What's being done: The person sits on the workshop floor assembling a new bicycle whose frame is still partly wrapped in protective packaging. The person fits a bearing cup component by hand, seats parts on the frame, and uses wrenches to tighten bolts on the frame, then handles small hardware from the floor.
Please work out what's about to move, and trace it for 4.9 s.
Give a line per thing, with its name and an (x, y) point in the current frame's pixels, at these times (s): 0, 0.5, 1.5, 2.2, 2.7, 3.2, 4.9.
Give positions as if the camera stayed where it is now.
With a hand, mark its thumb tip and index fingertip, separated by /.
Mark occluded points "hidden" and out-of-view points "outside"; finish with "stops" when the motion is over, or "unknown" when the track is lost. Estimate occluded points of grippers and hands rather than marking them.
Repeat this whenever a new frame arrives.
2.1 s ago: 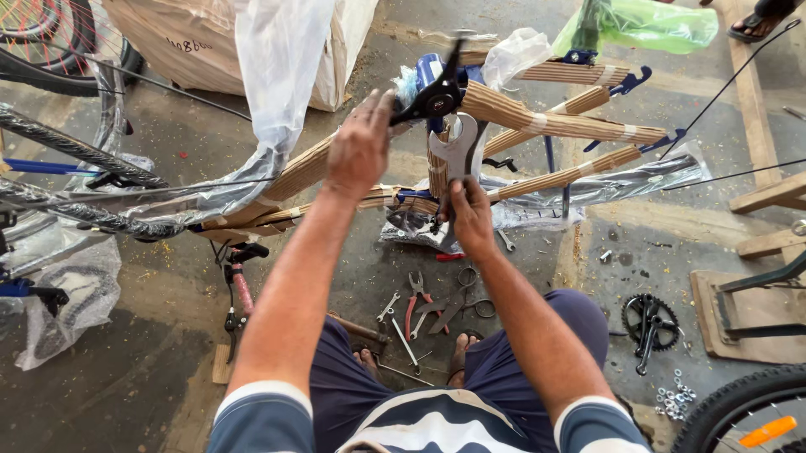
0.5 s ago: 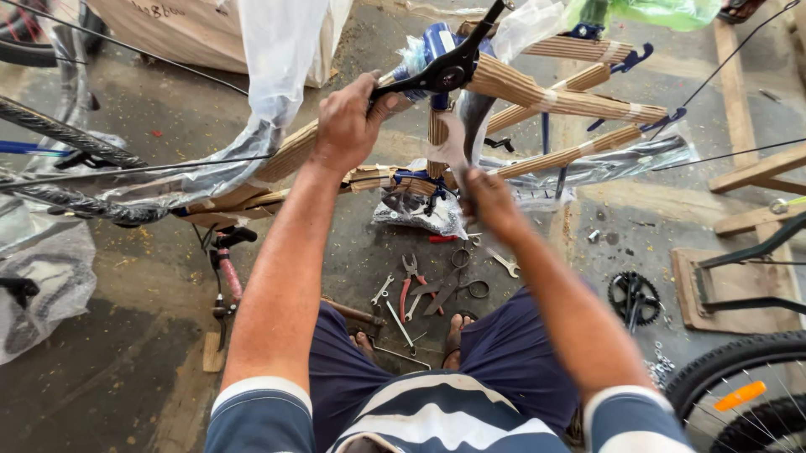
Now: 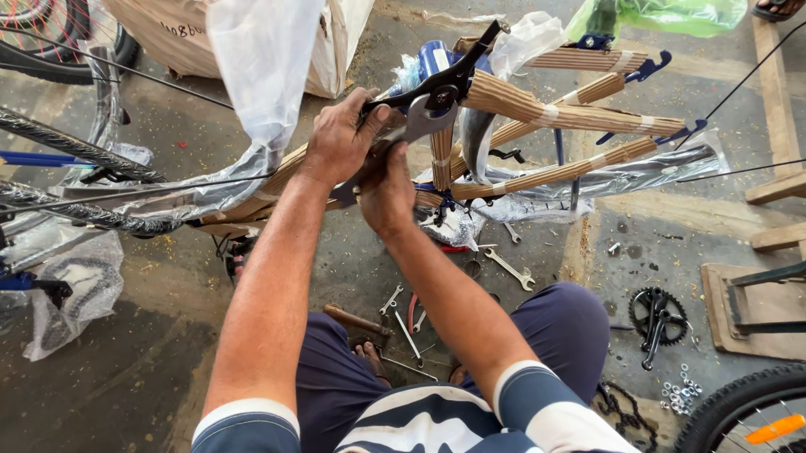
large silver double-ended wrench: (387, 151) (395, 137) (465, 139) (484, 192) (429, 218) (592, 147) (590, 167)
left hand: (387, 109)/(375, 98) (387, 107)/(375, 102) (388, 104)/(377, 109) (352, 215)/(338, 194) (410, 272)/(413, 261) (202, 200)/(144, 173) unknown
right hand: (408, 135)/(382, 127) (406, 126)/(388, 124) (453, 126)/(454, 133) (485, 179)/(475, 201) (443, 205)/(427, 219) (596, 89)/(582, 92) (597, 98)/(584, 112)

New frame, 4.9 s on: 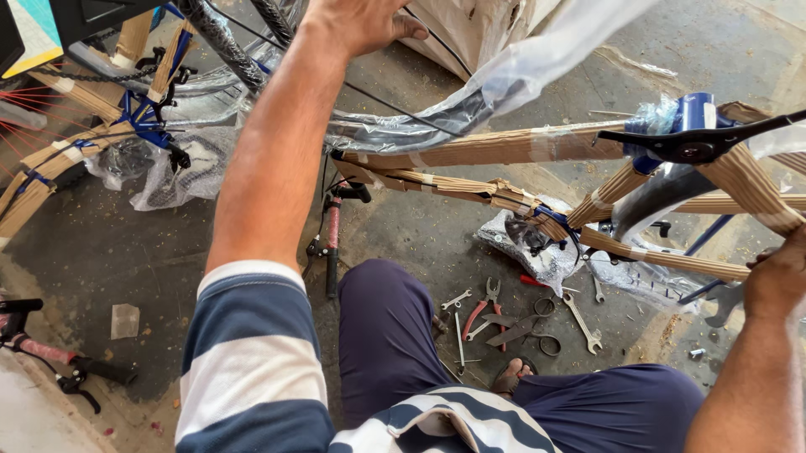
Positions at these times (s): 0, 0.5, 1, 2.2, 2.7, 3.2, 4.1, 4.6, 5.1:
large silver double-ended wrench: (753, 282) (754, 284) (795, 252) (555, 138) (551, 113) (533, 155) (728, 240) (722, 224) (744, 223)
black two-armed bearing cup tool: (695, 145) (695, 145) (695, 145) (695, 145) (695, 145) (695, 145) (695, 145) (674, 148) (672, 148)
right hand: (805, 219)/(773, 225) (804, 220)/(783, 216) (804, 231)/(800, 230) (581, 252)/(573, 242) (565, 268)/(555, 259) (548, 282)/(539, 268) (729, 255)/(708, 261) (708, 227)/(717, 251) (733, 222)/(754, 252)

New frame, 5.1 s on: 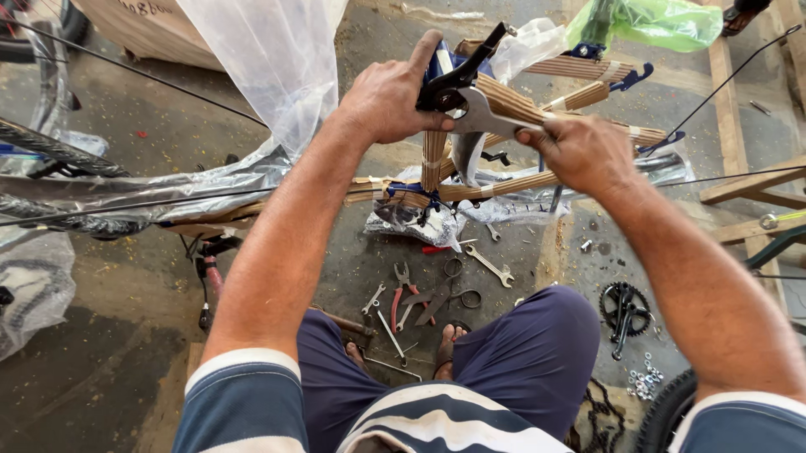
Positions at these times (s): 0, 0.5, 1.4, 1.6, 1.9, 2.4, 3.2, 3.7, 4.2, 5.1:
large silver double-ended wrench: (535, 130) (535, 129) (553, 107) (554, 104) (561, 132) (502, 217) (451, 221) (587, 155) (609, 142) (433, 299)
black two-armed bearing cup tool: (447, 88) (441, 92) (441, 91) (441, 87) (442, 88) (441, 88) (446, 173) stops
blue bicycle frame wrapped in cardboard: (433, 156) (433, 156) (433, 156) (433, 156) (433, 156) (433, 156) (433, 156) (430, 146) (437, 169) (436, 212)
left hand: (447, 131)/(431, 33) (454, 136)/(430, 28) (463, 131)/(416, 36) (466, 128)/(415, 35) (414, 115)/(396, 63) (381, 109)/(389, 66) (449, 186)/(426, 148) (239, 206)/(205, 199) (270, 171)/(261, 166) (411, 334)/(409, 255)
right hand: (525, 133)/(554, 150) (516, 135)/(546, 151) (529, 122)/(580, 126) (528, 118)/(580, 119) (534, 154)/(567, 149) (482, 230)/(500, 226) (449, 222)/(433, 222) (572, 151)/(568, 147) (599, 141)/(592, 149) (435, 310)/(392, 291)

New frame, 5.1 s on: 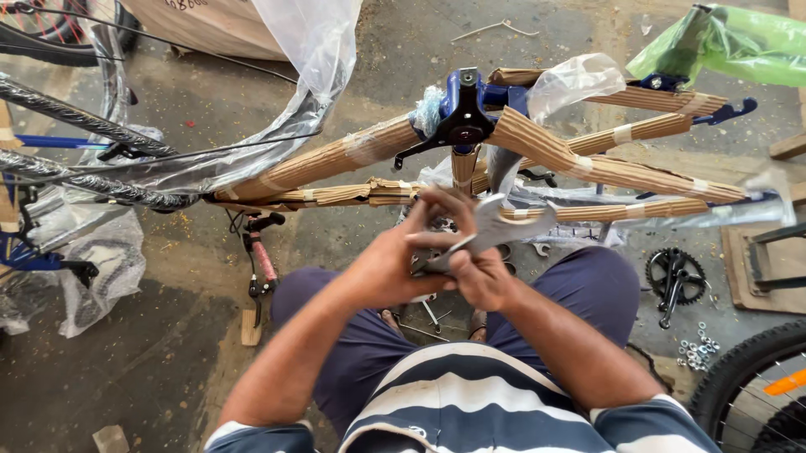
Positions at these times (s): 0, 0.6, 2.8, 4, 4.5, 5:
large silver double-ended wrench: (460, 249) (307, 155) (368, 106) (366, 67) (391, 63) (387, 62)
wooden-handled hammer: (389, 293) (389, 293) (372, 284) (509, 226) (473, 8) (589, 40)
left hand: (440, 287)/(435, 208) (364, 161)/(315, 172) (365, 66)/(333, 76) (399, 64)/(367, 51) (410, 68)/(378, 43) (414, 52)/(375, 39)
right hand: (460, 255)/(418, 241) (442, 290)/(431, 250) (386, 304)/(385, 297) (542, 230)/(523, 221) outside (589, 105)/(614, 75)

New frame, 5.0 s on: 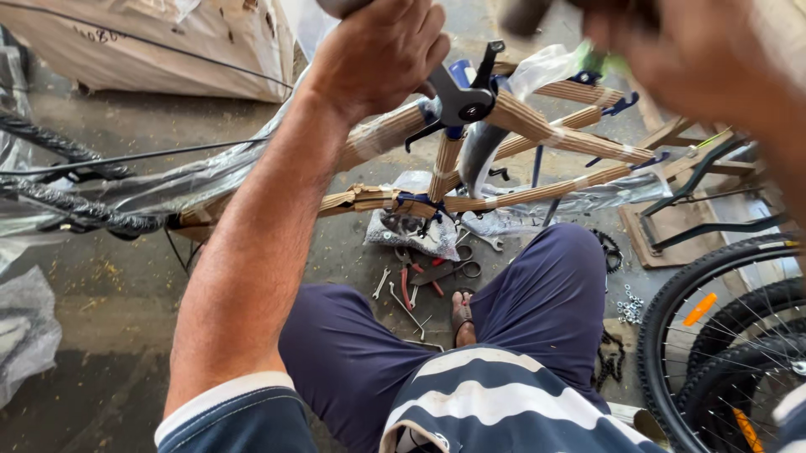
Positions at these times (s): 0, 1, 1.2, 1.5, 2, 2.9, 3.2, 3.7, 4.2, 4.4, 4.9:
large silver double-ended wrench: (409, 53) (406, 54) (408, 53) (408, 54) (395, 54) (401, 63) (390, 33) (360, 67) (364, 68) (364, 70) (364, 81)
black two-armed bearing cup tool: (470, 106) (470, 106) (470, 106) (472, 106) (467, 107) (454, 122) (457, 123) (462, 133) (471, 110) (477, 107) (484, 109)
wooden-handled hammer: (592, 13) (443, 213) (437, 215) (438, 221) (414, 266) (381, 298) stops
left hand: (434, 43)/(399, 33) (431, 49)/(398, 40) (426, 47)/(396, 40) (436, 49)/(402, 39) (429, 47)/(390, 52) (449, 67)/(398, 64) (414, 66)/(349, 5) (403, 90)/(323, 48) (403, 95)/(324, 63) (403, 99)/(325, 64) (385, 107)/(317, 78)
right hand: (582, 68)/(586, 53) (442, 189)/(426, 199) (435, 188)/(422, 199) (427, 184)/(414, 198) (394, 284)/(386, 263) (473, 111)/(483, 102) (475, 112)/(487, 104) (477, 114)/(491, 112) (534, 69)/(514, 50) (572, 16)/(500, 33) outside/(509, 71)

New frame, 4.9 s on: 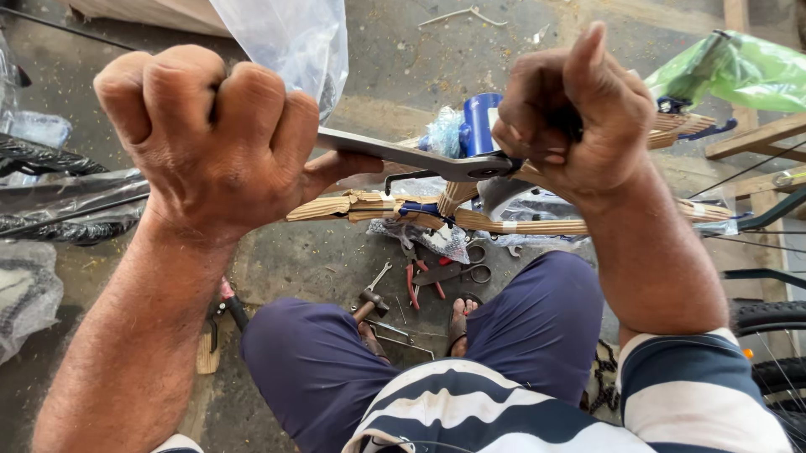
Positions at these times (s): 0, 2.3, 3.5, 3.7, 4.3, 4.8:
black two-armed bearing cup tool: (497, 166) (499, 148) stops
wooden-handled hammer: (364, 311) (362, 324) (578, 234) (603, 205) (563, 184) (594, 172)
right hand: (608, 29)/(535, 139) (351, 322)/(349, 306) (547, 225)/(548, 183) (578, 209)/(591, 157) (559, 189)/(575, 142) (568, 175)/(573, 133)

